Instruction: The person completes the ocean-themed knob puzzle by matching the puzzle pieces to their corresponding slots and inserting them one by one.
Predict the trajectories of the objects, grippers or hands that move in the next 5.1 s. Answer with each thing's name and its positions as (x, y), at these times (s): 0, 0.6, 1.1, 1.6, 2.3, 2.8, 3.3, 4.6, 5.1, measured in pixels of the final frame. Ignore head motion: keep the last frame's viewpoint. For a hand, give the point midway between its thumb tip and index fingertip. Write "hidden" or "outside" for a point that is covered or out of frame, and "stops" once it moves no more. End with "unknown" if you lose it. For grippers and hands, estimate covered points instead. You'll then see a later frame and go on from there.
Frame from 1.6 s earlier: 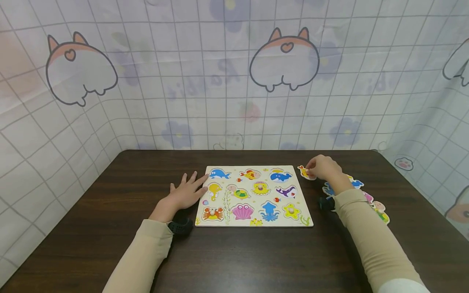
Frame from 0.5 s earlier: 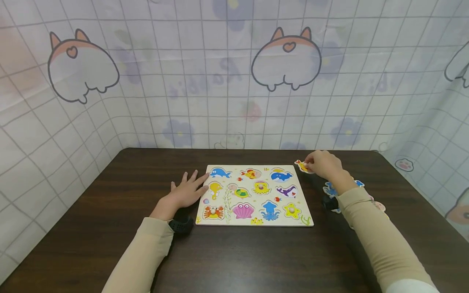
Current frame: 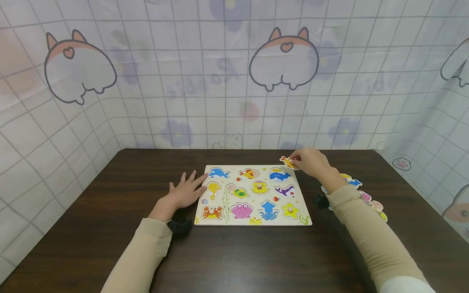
yellow and red fish puzzle piece: (289, 163) (270, 165) (259, 169) (250, 172) stops
right hand: (288, 161) (268, 163) (258, 167) (249, 170) (246, 171) (246, 171) (246, 171) (278, 161) (296, 160)

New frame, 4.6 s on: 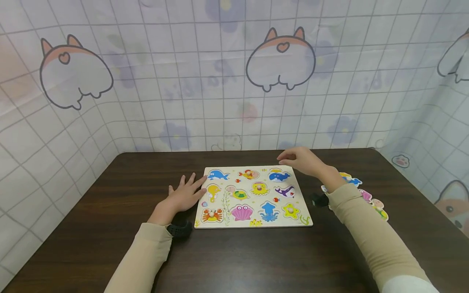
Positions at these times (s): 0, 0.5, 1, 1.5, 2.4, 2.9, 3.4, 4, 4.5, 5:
purple orca puzzle piece: (327, 173) (327, 173) (327, 173) (327, 173) (326, 173) (326, 170) (324, 170) (317, 172) (308, 179) (300, 185)
right hand: (277, 161) (295, 160) (318, 163) (326, 170) (325, 173) (325, 170) (323, 170) (316, 173) (307, 179) (299, 184)

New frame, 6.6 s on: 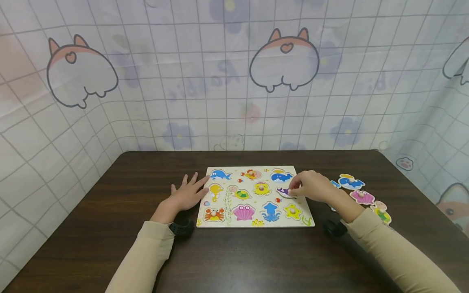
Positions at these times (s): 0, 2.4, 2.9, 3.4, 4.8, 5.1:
right hand: (286, 192) (289, 188) (293, 185) (286, 193) (313, 192) (327, 196)

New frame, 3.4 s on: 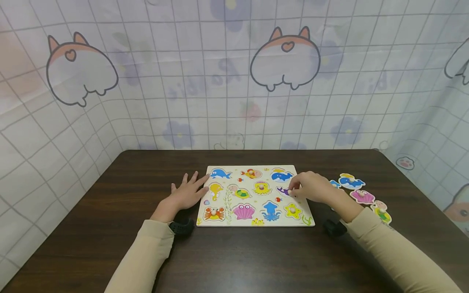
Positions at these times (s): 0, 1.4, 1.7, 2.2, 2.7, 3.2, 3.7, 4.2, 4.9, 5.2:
light blue dolphin puzzle piece: (338, 203) (338, 203) (338, 203) (338, 203) (338, 203) (331, 193) (307, 178) (280, 172) (249, 168) (240, 168)
right hand: (286, 192) (313, 191) (327, 195) (334, 199) (332, 200) (325, 190) (303, 178) (277, 170) (247, 166) (239, 166)

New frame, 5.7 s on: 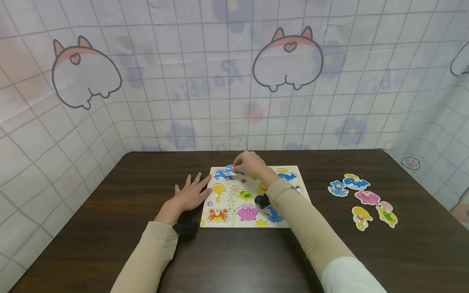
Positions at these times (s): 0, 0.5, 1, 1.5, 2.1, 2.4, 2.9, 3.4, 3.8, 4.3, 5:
light blue dolphin puzzle piece: (232, 170) (223, 173) stops
right hand: (232, 169) (223, 171) (221, 172) (221, 172) (222, 172) (222, 172) (226, 166) (239, 164) (258, 167) (293, 167) (324, 178)

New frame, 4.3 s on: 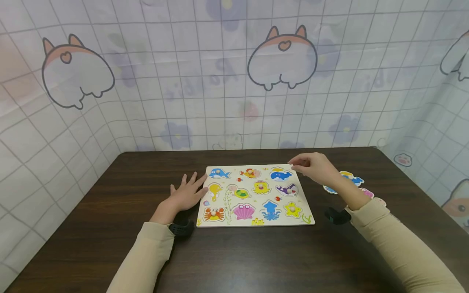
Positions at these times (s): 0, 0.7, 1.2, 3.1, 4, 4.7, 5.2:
blue squid puzzle piece: (331, 190) (331, 190) (333, 186) (313, 186) (291, 198) (276, 208) (271, 210)
right hand: (288, 166) (318, 176) (330, 182) (307, 183) (286, 194) (275, 205) (270, 207)

